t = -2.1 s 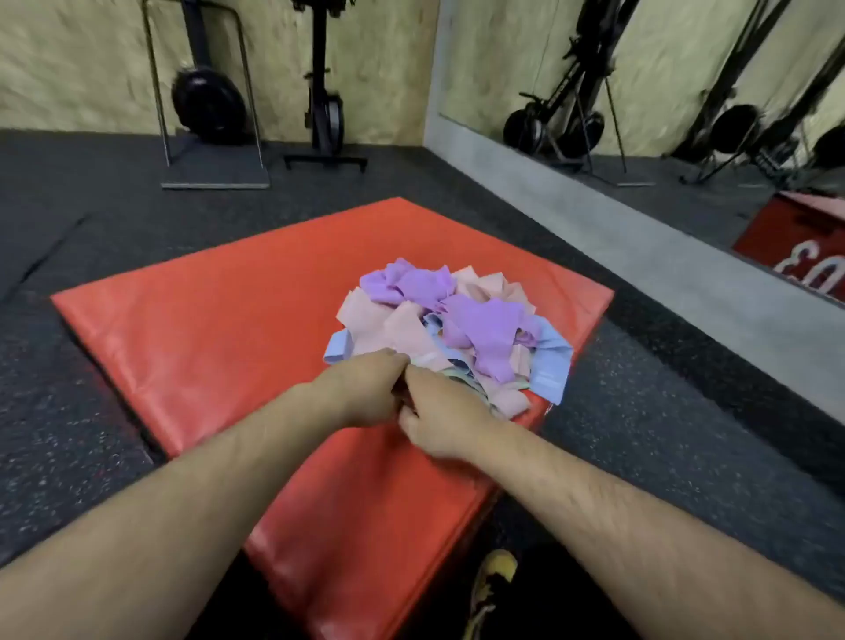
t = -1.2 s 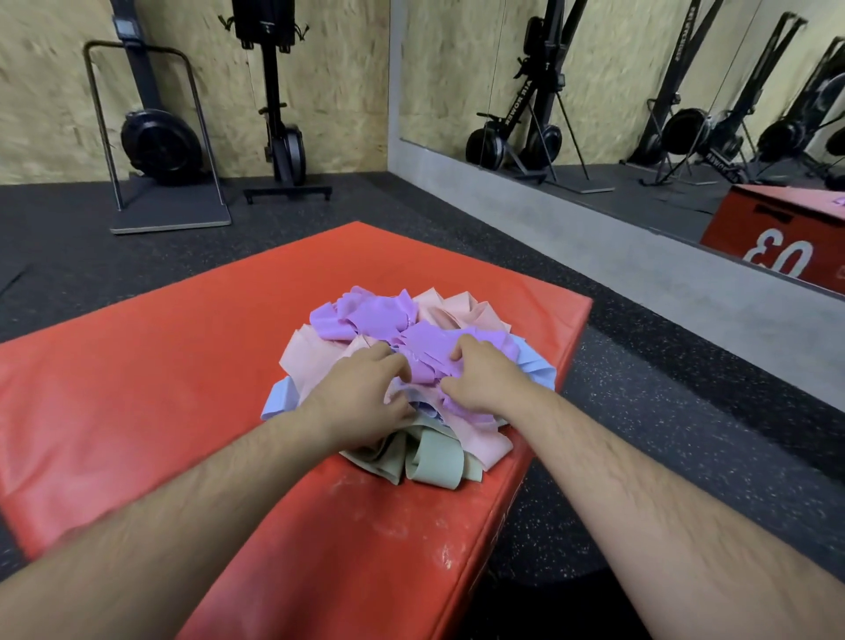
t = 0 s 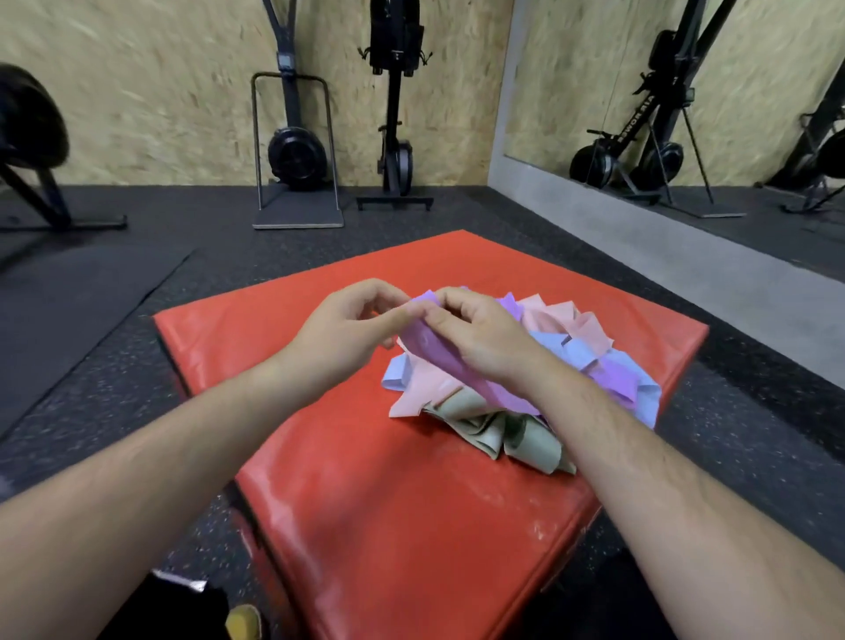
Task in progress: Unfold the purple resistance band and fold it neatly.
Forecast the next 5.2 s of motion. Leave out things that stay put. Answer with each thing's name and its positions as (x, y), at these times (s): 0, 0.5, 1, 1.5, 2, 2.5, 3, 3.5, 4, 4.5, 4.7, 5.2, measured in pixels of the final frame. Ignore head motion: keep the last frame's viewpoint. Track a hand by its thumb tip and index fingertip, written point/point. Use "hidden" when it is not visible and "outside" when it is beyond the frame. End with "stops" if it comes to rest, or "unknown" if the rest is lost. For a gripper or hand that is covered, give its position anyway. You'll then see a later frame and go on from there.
purple resistance band: (442, 354) (394, 367) (374, 358) (392, 479) (401, 479) stops
purple resistance band: hidden hidden hidden (535, 382) (535, 382) (518, 371) (530, 360) (509, 356) (465, 385) (409, 453) (407, 464) (394, 458)
left hand: (421, 304)/(415, 309) (365, 340)/(357, 343) (286, 334)/(290, 332) (295, 449)/(277, 456) (298, 450)/(296, 447) (514, 378)/(512, 359) (519, 335)/(520, 338) (489, 296)/(486, 294) (433, 356)/(404, 346) (358, 433)/(361, 424) (324, 440)/(329, 434) (292, 419)/(288, 414)
right hand: (423, 305)/(429, 331) (382, 392)/(400, 378) (478, 388)/(479, 392) (521, 498)/(509, 490) (505, 492)/(513, 488) (543, 384)/(542, 380) (535, 347)/(529, 342) (513, 315)/(510, 287) (468, 374)/(463, 333) (433, 483)/(449, 463) (491, 494)/(500, 478) (507, 476)/(503, 458)

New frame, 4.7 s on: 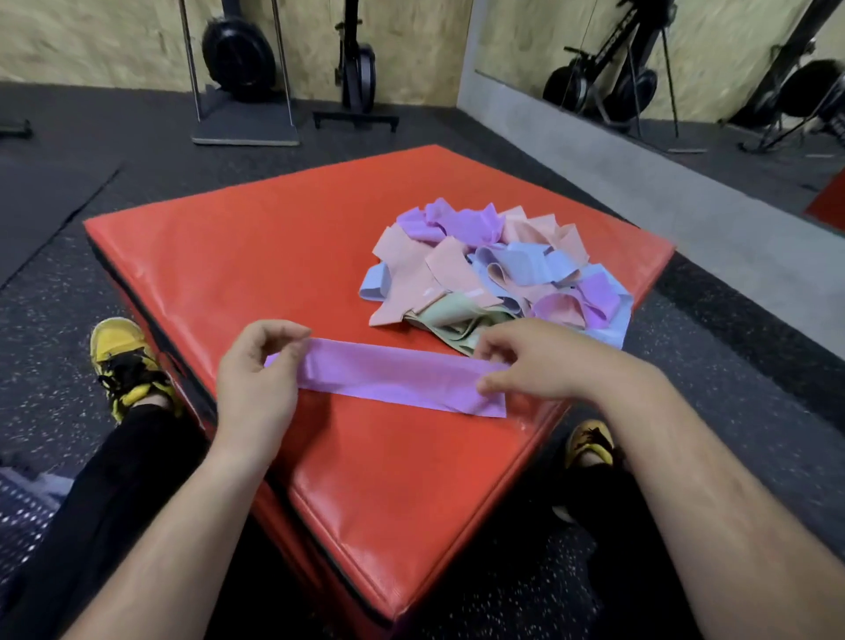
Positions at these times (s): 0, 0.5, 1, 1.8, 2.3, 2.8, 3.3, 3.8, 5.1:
purple resistance band: (389, 368) (375, 364) (383, 377) (377, 378) (394, 381) (325, 375) (325, 375) (325, 375) hidden
purple resistance band: (597, 294) (597, 294) (597, 294) (597, 294) (597, 294) (535, 319) (547, 314) (458, 359) (382, 376)
left hand: (302, 342)/(308, 334) (263, 320)/(259, 314) (261, 353)/(262, 326) (247, 376)/(255, 372) (326, 366)/(327, 358) (547, 328)/(536, 302) (543, 308)/(565, 300) (437, 356)/(418, 333) (275, 344)/(266, 321)
right hand: (477, 389)/(486, 374) (493, 372)/(489, 356) (496, 378)/(487, 355) (485, 415)/(481, 409) (496, 386)/(493, 374) (573, 324)/(556, 304) (548, 317)/(555, 307) (450, 387)/(461, 370) (472, 373)/(475, 368)

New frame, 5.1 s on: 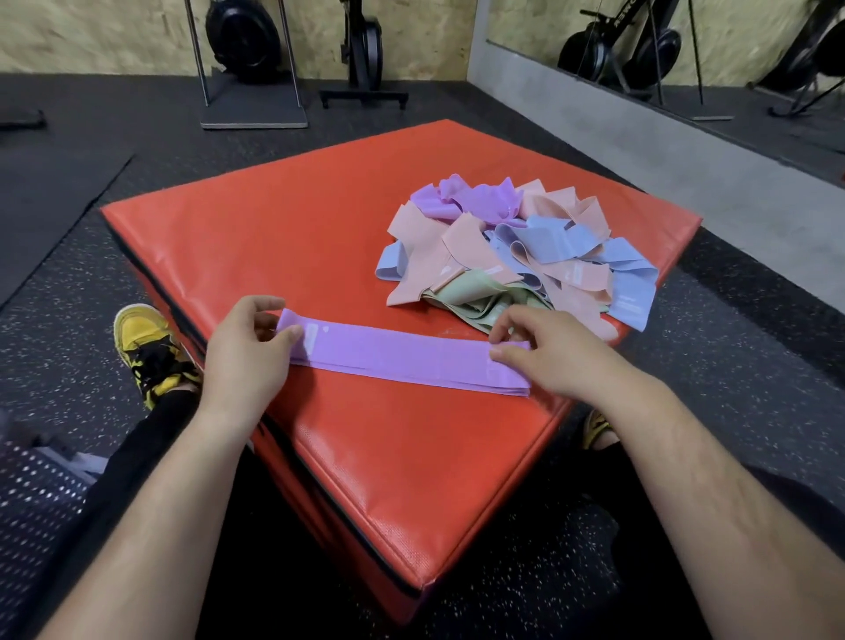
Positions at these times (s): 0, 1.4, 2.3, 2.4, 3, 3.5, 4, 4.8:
bunch of purple resistance bands: (466, 201) (466, 201) (502, 126) (521, 101) (506, 249) (487, 257) stops
purple resistance band: hidden hidden hidden hidden hidden (521, 193) outside (437, 401)
left hand: (296, 324)/(285, 302) (489, 215)/(490, 201) (498, 100)/(503, 94) (511, 60)/(521, 47) (487, 252)/(480, 242) (516, 159)/(503, 160) outside (466, 234)/(495, 294)
right hand: (493, 351)/(497, 346) (520, 238)/(513, 224) (534, 225)/(538, 198) (539, 226)/(547, 197) (543, 273)/(542, 244) (519, 225)/(542, 177) outside (474, 235)/(507, 228)

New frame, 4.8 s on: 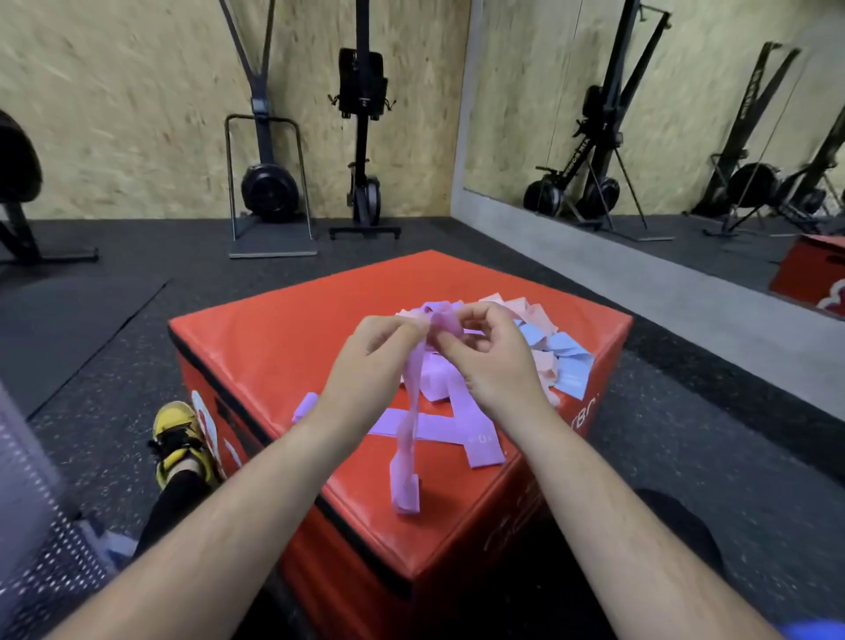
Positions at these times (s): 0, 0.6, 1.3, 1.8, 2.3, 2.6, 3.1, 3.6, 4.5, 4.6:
purple resistance band: (412, 402) (415, 424) (392, 400) (385, 413) (377, 404) (391, 407) (398, 407) stops
purple resistance band: (473, 420) (473, 420) (473, 420) (473, 420) (465, 389) (466, 390) (482, 385) (468, 379) (417, 374) (413, 381)
left hand: (424, 322)/(438, 348) (392, 354)/(389, 354) (312, 384)/(305, 383) (319, 405)/(307, 396) (421, 425)/(422, 416) (455, 443)/(457, 432) (463, 441)/(459, 429) (467, 372)/(468, 366) (389, 368)/(383, 365) (381, 378)/(378, 368)
right hand: (430, 323)/(448, 319) (396, 386)/(396, 386) (436, 405)/(434, 389) (433, 420)/(434, 404) (490, 451)/(492, 433) (490, 454)/(492, 450) (518, 375)/(515, 373) (477, 376)/(477, 358) (445, 383)/(451, 375) (436, 398)/(440, 385)

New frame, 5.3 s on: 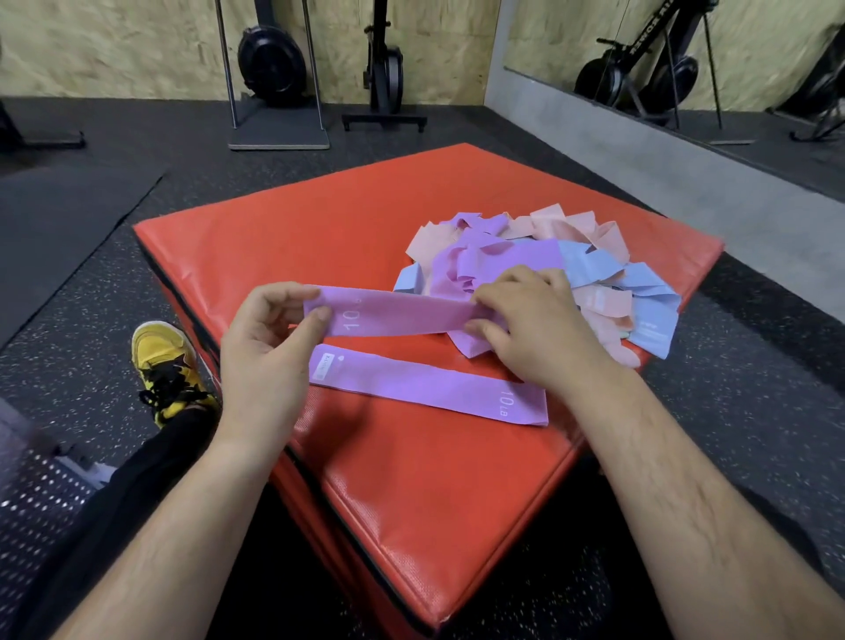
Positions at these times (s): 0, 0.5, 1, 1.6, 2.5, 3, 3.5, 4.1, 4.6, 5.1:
purple resistance band: (403, 313) (427, 312) (420, 385) (399, 377) (414, 382) stops
purple resistance band: hidden hidden hidden hidden (503, 274) (527, 191) (552, 135) (529, 194) (493, 320) (485, 321)
left hand: (324, 310)/(318, 292) (300, 306)/(295, 284) (301, 354)/(310, 335) (491, 420)/(491, 376) (483, 266)/(498, 264) (514, 129)/(536, 121) outside (560, 90)/(560, 84) (527, 190)/(561, 160) (449, 247)/(430, 287)
right hand: (468, 316)/(479, 316) (522, 305)/(527, 296) (516, 392)/(514, 376) (525, 425)/(519, 393) (525, 308)/(519, 304) (532, 196)/(556, 156) outside (603, 63)/(592, 98) (461, 286)/(513, 227) (503, 264)/(490, 256)

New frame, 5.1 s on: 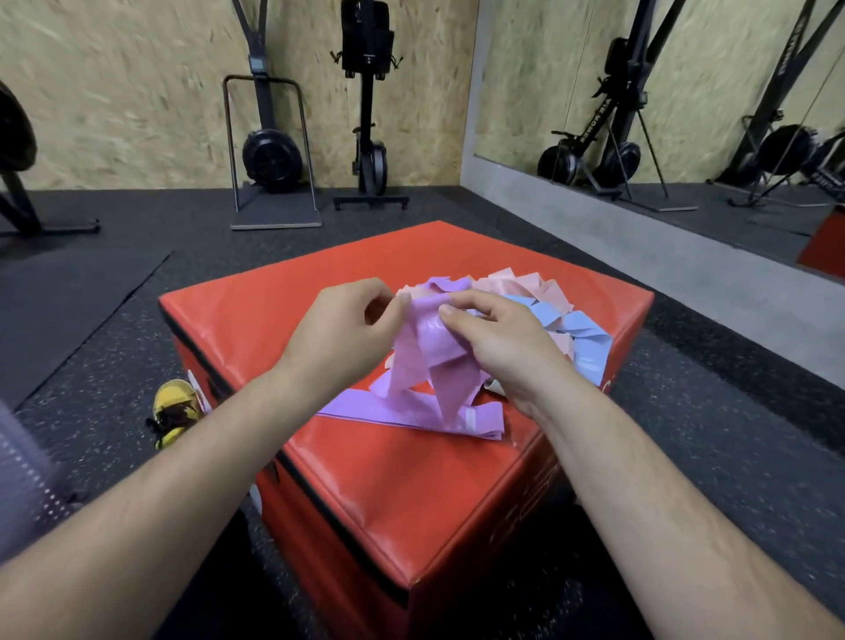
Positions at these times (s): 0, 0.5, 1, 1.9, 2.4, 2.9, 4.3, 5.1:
purple resistance band: (433, 346) (421, 373) (399, 412) (388, 367) (393, 377) (396, 402) (373, 398) (388, 400)
purple resistance band: hidden hidden hidden hidden hidden (453, 361) (457, 359) (471, 355)
left hand: (405, 297)/(395, 325) (419, 323)/(425, 316) (402, 325)/(396, 334) (310, 341)/(297, 318) (309, 373)/(301, 349) (307, 384)/(310, 374) (438, 417)/(438, 408) (483, 376)/(462, 345)
right hand: (442, 308)/(434, 303) (429, 325)/(436, 295) (397, 367)/(399, 361) (446, 394)/(460, 391) (457, 368)/(459, 376) (475, 398)/(470, 375) (497, 381)/(476, 367) (496, 362)/(498, 351)

